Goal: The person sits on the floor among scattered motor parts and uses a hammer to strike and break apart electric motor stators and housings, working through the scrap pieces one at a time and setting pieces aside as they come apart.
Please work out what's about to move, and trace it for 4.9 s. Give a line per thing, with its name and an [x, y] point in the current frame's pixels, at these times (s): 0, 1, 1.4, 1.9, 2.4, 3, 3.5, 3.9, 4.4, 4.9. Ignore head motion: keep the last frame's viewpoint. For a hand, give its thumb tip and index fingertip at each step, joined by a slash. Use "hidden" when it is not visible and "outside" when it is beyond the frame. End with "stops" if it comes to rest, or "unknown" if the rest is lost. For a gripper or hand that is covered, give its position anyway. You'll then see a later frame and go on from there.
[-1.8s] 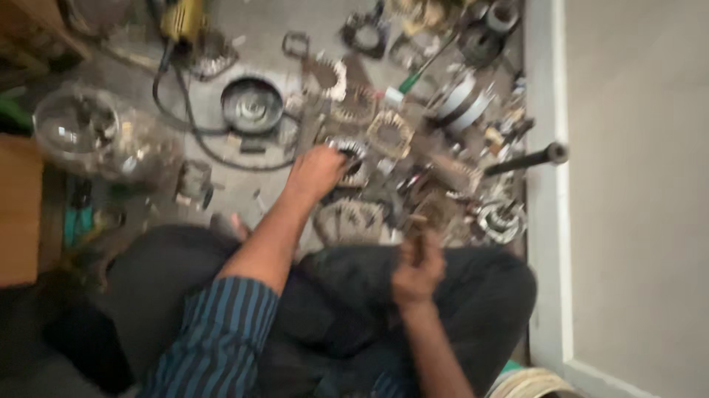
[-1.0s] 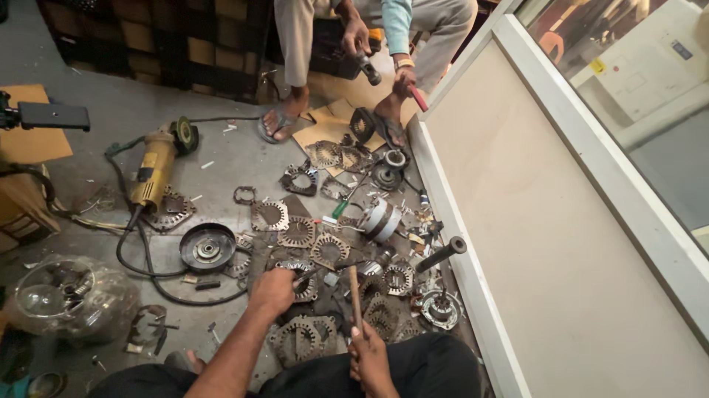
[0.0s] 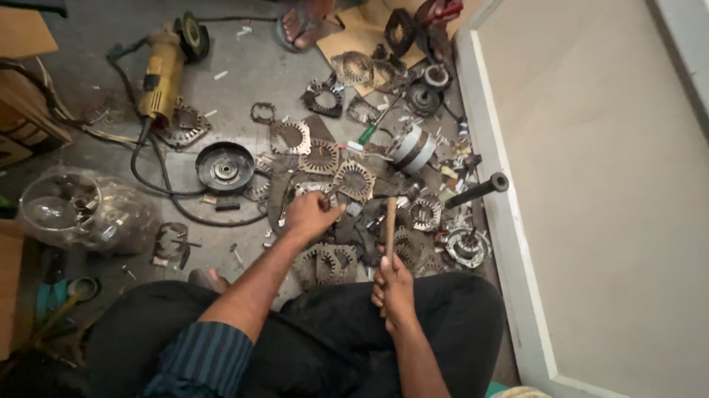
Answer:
wooden-handled hammer: [390, 232] [386, 232] [398, 230] [463, 237] [447, 236] [437, 234] [427, 233] [422, 235] [410, 231] [389, 240]
slotted motor stator stack: [318, 201] [314, 217] stops
thin metal chisel: [330, 196] [316, 197] [307, 204] [303, 205] [303, 212] [308, 209] [308, 212] stops
left hand: [341, 206]/[323, 209] [315, 211]/[313, 206] [295, 223]/[290, 212] [294, 227]/[290, 215] [293, 221]/[298, 211] [291, 218]/[298, 208] [293, 217]/[300, 209] [290, 217]/[301, 212] [295, 218]/[303, 208] [302, 226]/[302, 214]
right hand: [384, 258]/[378, 249] [379, 257]/[374, 246] [391, 259]/[381, 246] [436, 275]/[433, 267] [422, 273]/[422, 263] [411, 274]/[411, 262] [401, 275]/[403, 263] [395, 275]/[396, 262] [380, 268]/[384, 262] [379, 281]/[372, 268]

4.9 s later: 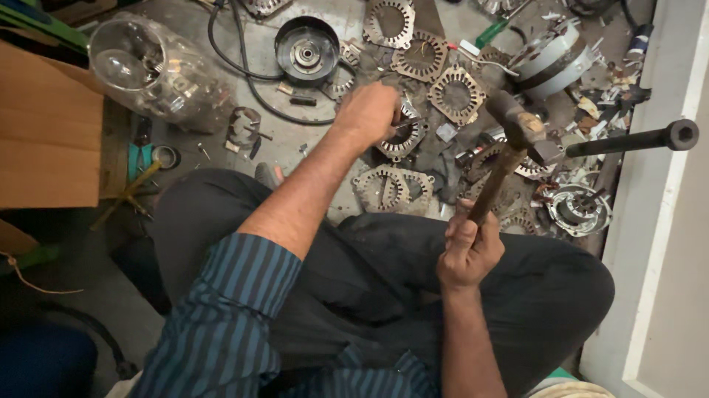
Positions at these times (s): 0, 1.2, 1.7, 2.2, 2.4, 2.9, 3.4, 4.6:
wooden-handled hammer: [498, 175] [578, 282] [442, 180] [451, 175] [649, 265] [661, 297] [654, 235] [573, 220]
right hand: [470, 221]/[464, 203] [495, 286]/[496, 254] [443, 214]/[438, 218] [449, 220]/[444, 226] [527, 279]/[514, 264] [534, 296]/[516, 277] [541, 287]/[523, 276] [462, 226]/[461, 223]

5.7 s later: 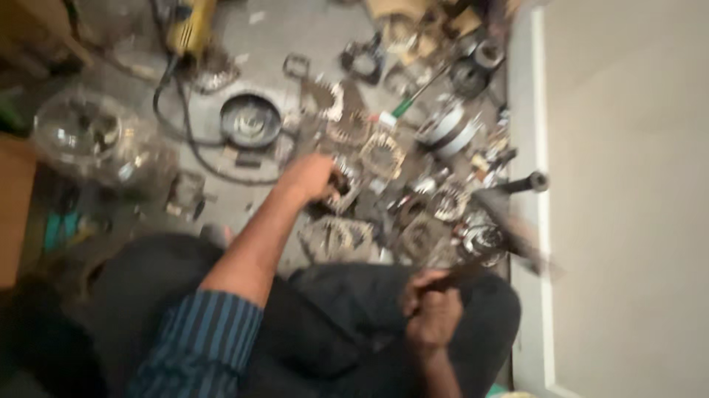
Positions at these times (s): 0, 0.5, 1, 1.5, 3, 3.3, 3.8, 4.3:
wooden-handled hammer: [479, 263] [405, 221] [387, 218] [454, 238] [399, 224] [391, 222] [389, 219] [380, 210]
thin metal chisel: [337, 180] [337, 179] [342, 179] [346, 179] [350, 175] [354, 171] [350, 174] [345, 172]
left hand: [332, 198]/[337, 183] [333, 194]/[329, 176] [334, 176]/[332, 168] [337, 179]/[336, 178] [345, 189]/[345, 174] [339, 171]/[342, 167] [340, 178]/[338, 170] [342, 180]/[342, 174]
right hand: [435, 294]/[423, 282] [387, 257]/[389, 246] [385, 261]/[389, 248] [414, 268]/[417, 247] [390, 256]/[386, 248] [385, 256]/[383, 248] [386, 257]/[392, 245] [382, 240]/[386, 227]

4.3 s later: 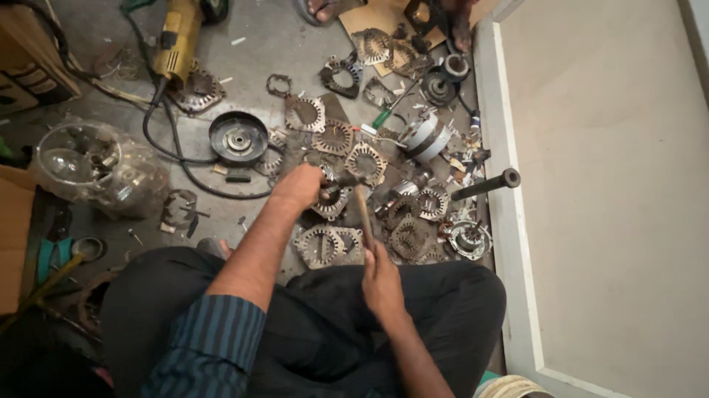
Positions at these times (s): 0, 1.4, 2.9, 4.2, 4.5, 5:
wooden-handled hammer: [364, 219] [488, 226] [403, 230] [387, 228] [373, 229] [415, 229]
left hand: [326, 193]/[326, 188] [319, 200]/[313, 192] [332, 183]/[324, 182] [325, 186]/[331, 180] [329, 197]/[327, 188] [327, 186]/[329, 183]
right hand: [368, 248]/[371, 235] [433, 272]/[428, 250] [397, 265]/[387, 256] [384, 266]/[378, 253] [374, 264]/[372, 257] [400, 266]/[398, 249]

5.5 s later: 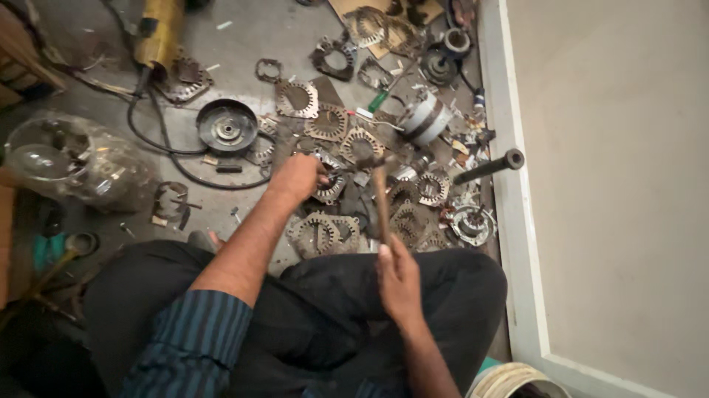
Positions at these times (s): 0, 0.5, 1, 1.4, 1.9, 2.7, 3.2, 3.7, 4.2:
wooden-handled hammer: [382, 207] [367, 213] [362, 216] [532, 286] [523, 258] [394, 231] [571, 259] [575, 270] [496, 216]
left hand: [325, 178]/[326, 173] [324, 180]/[324, 174] [324, 182]/[324, 177] [323, 181]/[321, 177] [323, 178]/[319, 174] [321, 169]/[318, 162] [304, 173]/[299, 159] [299, 153]/[280, 139] [296, 149]/[275, 137]
right hand: [385, 247]/[380, 233] [366, 245]/[362, 236] [368, 242]/[362, 237] [413, 276]/[406, 267] [433, 277]/[423, 265] [386, 267]/[383, 271] [457, 274]/[445, 261] [468, 297]/[452, 292] [428, 276]/[418, 290]

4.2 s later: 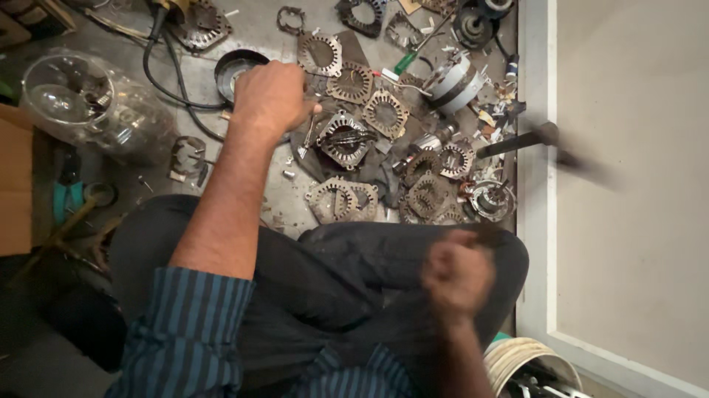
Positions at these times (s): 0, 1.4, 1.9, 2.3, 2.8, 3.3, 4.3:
wooden-handled hammer: [526, 193] [565, 285] [623, 352] [641, 233] [476, 161] [413, 166] [390, 185]
right hand: [447, 250]/[435, 263] [434, 240]/[430, 243] [593, 308]/[579, 313] [558, 259]/[545, 263] [449, 221]/[440, 229] [404, 215]/[401, 229] [387, 224]/[388, 231]

